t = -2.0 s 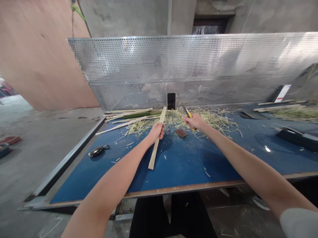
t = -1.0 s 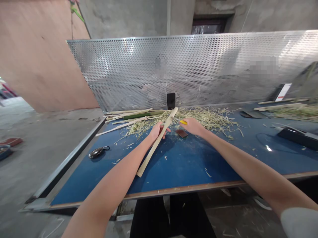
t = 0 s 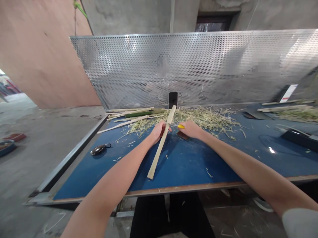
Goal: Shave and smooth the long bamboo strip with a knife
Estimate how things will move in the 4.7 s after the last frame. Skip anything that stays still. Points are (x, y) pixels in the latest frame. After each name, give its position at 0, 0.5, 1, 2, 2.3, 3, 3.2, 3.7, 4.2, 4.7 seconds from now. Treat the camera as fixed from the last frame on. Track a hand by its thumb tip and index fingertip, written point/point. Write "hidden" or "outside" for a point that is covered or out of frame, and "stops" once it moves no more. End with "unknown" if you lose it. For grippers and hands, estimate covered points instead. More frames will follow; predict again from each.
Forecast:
long pale bamboo strip: (162, 141) (159, 141) (168, 153) (166, 152) (165, 151) (167, 155) stops
yellow utility knife: (181, 126) (184, 120) (185, 119) (172, 125) (171, 127) (172, 131) (172, 131) (172, 132) (172, 131) (171, 127)
left hand: (165, 122)/(170, 131) (168, 123)/(168, 125) (167, 117)/(169, 121) (167, 112)/(167, 119) stops
right hand: (182, 119)/(185, 130) (184, 116)/(188, 125) (181, 120)/(183, 124) (171, 121)/(175, 127) (171, 124)/(175, 129) (171, 125)/(176, 132) (170, 127)/(176, 134) (171, 125)/(177, 133) (171, 125)/(176, 130) (172, 123)/(175, 128)

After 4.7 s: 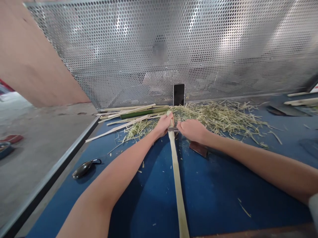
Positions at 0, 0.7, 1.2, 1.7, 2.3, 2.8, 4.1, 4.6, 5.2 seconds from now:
long pale bamboo strip: (176, 169) (176, 170) (176, 170) (177, 170) (177, 170) (177, 170) (176, 173) (174, 165) (170, 165)
yellow utility knife: (179, 130) (179, 145) (180, 141) (178, 136) (179, 141) (178, 139) (176, 153) (196, 126) (198, 141)
right hand: (180, 126)/(183, 131) (178, 137)/(182, 140) (180, 134)/(183, 136) (178, 131)/(182, 135) (177, 133)/(184, 138) (183, 133)/(179, 132) (179, 146)/(179, 147) (193, 126)/(197, 130) (197, 157)/(197, 146)

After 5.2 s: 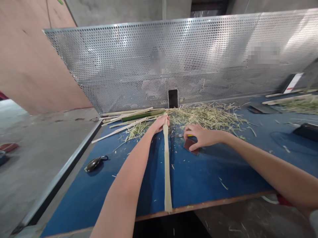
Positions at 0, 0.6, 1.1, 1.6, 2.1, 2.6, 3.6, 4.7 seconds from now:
long pale bamboo strip: (167, 160) (167, 158) (166, 159) (165, 160) (164, 160) (163, 159) (162, 159) (160, 161)
yellow utility knife: (189, 136) (197, 133) stops
brown sandpaper piece: (192, 147) (165, 123) (164, 130) (161, 132) (160, 136) (161, 129) (160, 131) (159, 132)
right hand: (189, 149)/(189, 141) (164, 125)/(166, 124) (163, 132)/(162, 134) (163, 135)/(161, 137) (162, 139)/(160, 140) (162, 132)/(160, 134) (162, 135)/(159, 136) (162, 137)/(159, 137)

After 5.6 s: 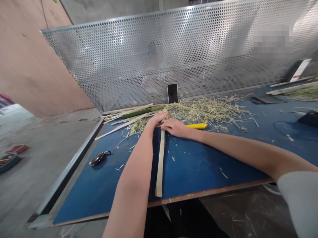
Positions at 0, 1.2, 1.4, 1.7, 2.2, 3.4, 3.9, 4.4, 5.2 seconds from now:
brown sandpaper piece: (160, 126) (158, 131) (159, 129) (159, 130) (160, 124) (157, 136) (157, 133) (155, 147) (155, 145)
right hand: (162, 129)/(160, 131) (161, 133)/(159, 133) (161, 131)/(159, 133) (161, 132)/(159, 133) (162, 128)/(161, 130) (160, 137)/(158, 138) (159, 136)/(160, 138) (156, 150)/(159, 151) (157, 149)/(160, 150)

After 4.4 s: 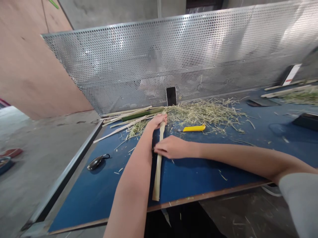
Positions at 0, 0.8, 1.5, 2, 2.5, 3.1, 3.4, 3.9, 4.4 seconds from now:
long pale bamboo strip: (160, 159) (160, 157) (160, 155) (161, 154) (161, 152) (161, 156) (161, 149) (161, 157) (161, 156)
brown sandpaper piece: (154, 149) (155, 147) (154, 165) (154, 181) (156, 158) (157, 139) (154, 164) (157, 143) (157, 140)
right hand: (156, 152)/(159, 154) (156, 151)/(160, 152) (155, 195)/(162, 190) (156, 184)/(161, 183) (156, 171)/(163, 171) (159, 142)/(160, 143) (157, 166)/(161, 167) (161, 146)/(156, 146) (161, 144)/(156, 143)

